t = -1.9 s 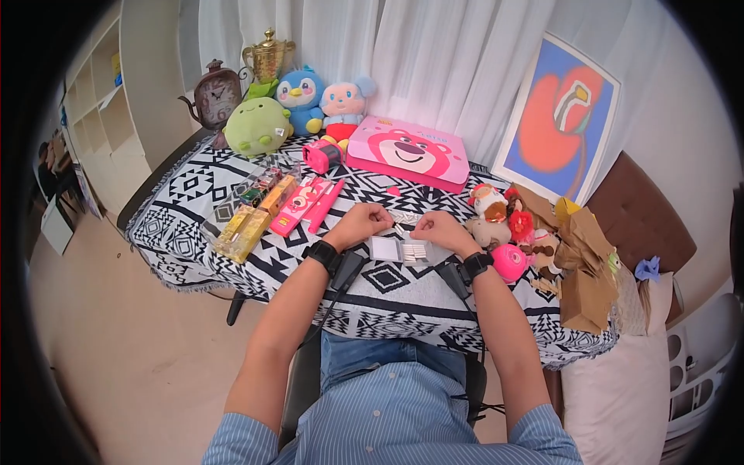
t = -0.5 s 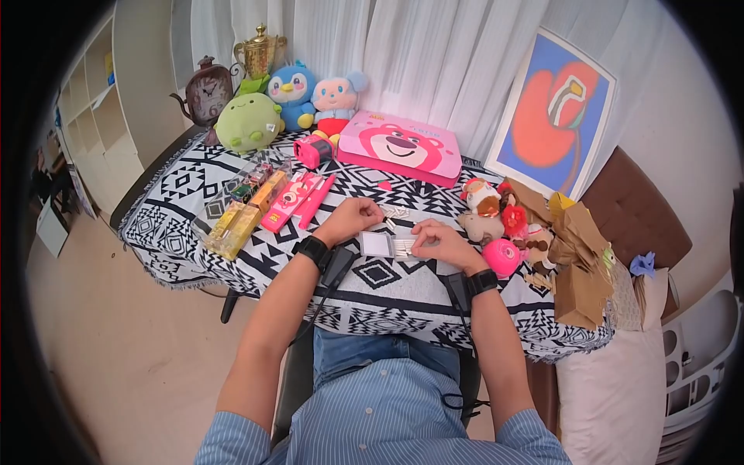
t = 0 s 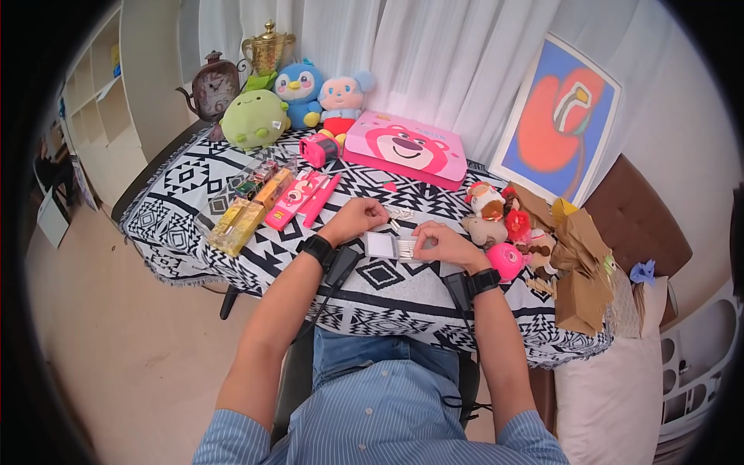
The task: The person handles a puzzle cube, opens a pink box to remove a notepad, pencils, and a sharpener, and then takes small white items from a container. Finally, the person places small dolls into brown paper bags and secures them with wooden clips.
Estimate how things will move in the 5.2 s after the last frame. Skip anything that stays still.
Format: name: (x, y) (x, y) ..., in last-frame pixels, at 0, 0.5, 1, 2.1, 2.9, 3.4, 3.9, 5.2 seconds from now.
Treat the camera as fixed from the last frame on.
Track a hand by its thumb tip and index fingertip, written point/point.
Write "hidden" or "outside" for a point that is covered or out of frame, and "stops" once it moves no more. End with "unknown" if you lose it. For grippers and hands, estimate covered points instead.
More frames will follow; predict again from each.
small white eraser stick: hidden hidden hidden hidden hidden (405, 213) (413, 220) (412, 250)
right hand: (417, 258)/(418, 253) (418, 260)/(420, 254) (419, 258)/(423, 250) (417, 256)/(420, 235) (419, 221)/(420, 217) (410, 216)/(410, 210) (421, 220)/(421, 216) (421, 254)/(420, 249)

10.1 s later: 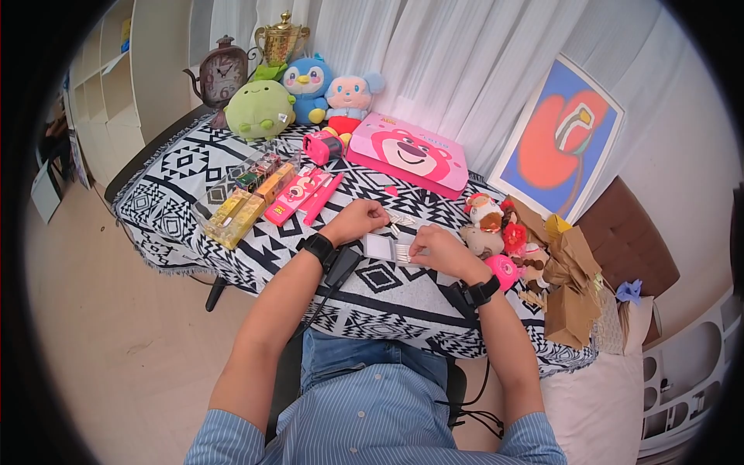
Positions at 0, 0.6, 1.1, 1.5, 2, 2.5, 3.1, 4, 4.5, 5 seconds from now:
small white eraser stick: hidden hidden hidden hidden hidden hidden (415, 217) (413, 253) stops
left hand: (387, 223)/(384, 225) (387, 223)/(386, 223) (394, 208)/(391, 207) (390, 218)/(390, 209) (389, 216)/(390, 210) (401, 225)/(406, 211) (393, 218)/(402, 211) stops
right hand: (415, 261)/(415, 255) (420, 245)/(421, 241) (422, 228)/(424, 224) (417, 231)/(420, 223) (419, 227)/(421, 220) (415, 225)/(414, 213) (422, 223)/(424, 219) (423, 259)/(425, 248) stops

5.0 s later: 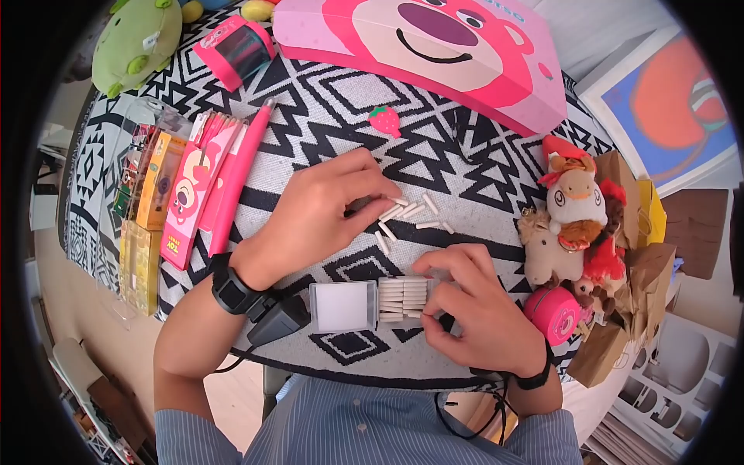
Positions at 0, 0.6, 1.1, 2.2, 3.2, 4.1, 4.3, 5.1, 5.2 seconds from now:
small white eraser stick: (401, 202) (401, 202) (401, 202) (401, 202) (400, 202) (420, 250) (427, 288) (425, 307) (416, 325)
left hand: (382, 206)/(393, 196) (382, 204)/(393, 194) (383, 205)/(393, 196) (384, 204)/(393, 195) (383, 205)/(394, 195) (396, 250)/(413, 236) (402, 289)/(425, 282) (401, 262)/(402, 249) (400, 252)/(398, 242)
right hand: (431, 320)/(441, 315) (430, 321)/(437, 314) (430, 321)/(437, 311) (434, 321)/(444, 312) (424, 322)/(428, 313) (435, 295)/(446, 263) (436, 298)/(441, 275) (436, 313)/(435, 295) (426, 330)/(424, 319)

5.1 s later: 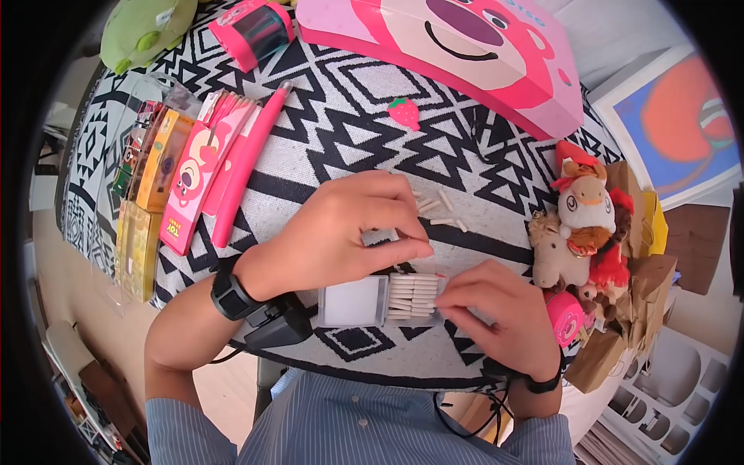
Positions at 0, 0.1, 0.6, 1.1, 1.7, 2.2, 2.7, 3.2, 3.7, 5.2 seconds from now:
small white eraser stick: (436, 305) (424, 322) (419, 323) (420, 319) (420, 319) hidden hidden hidden hidden hidden
small white eraser stick: hidden hidden hidden hidden hidden hidden hidden (402, 224) (404, 216) (420, 287)
left hand: (416, 258)/(419, 244) (416, 248)/(414, 237) (414, 242)/(409, 232) unknown
right hand: (448, 311)/(449, 293) (436, 329)/(435, 317) (431, 330)/(437, 323) (439, 335)/(444, 326) (443, 334)/(445, 322) (439, 336)/(447, 325) (440, 336)/(447, 325) (447, 333)/(443, 323) (448, 304)/(454, 297) (450, 295)/(453, 283)

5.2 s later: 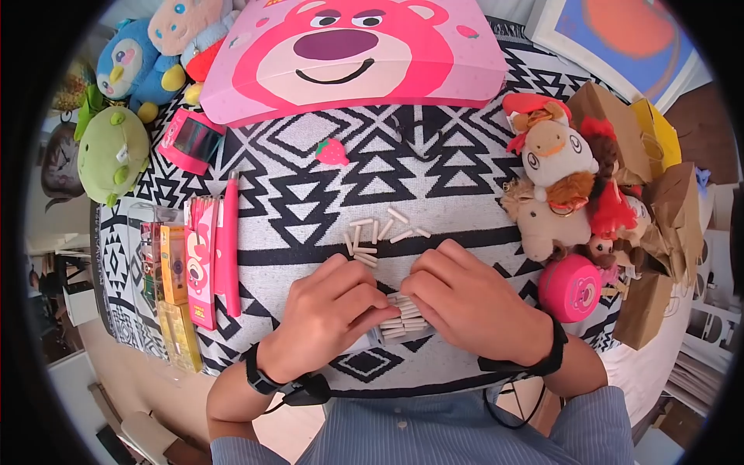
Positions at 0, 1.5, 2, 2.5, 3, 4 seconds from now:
small white eraser stick: (349, 244) (349, 244) (349, 244) (349, 244) (353, 246) (390, 307)
left hand: (388, 314)/(377, 303) (385, 300)/(375, 297) (344, 261)/(338, 257) (342, 259)/(346, 237) (344, 249)/(345, 235) (377, 317)/(375, 312)
right hand: (428, 304)/(424, 293) (417, 301)/(415, 292) (415, 301)/(417, 292) (415, 279)/(418, 272) unknown

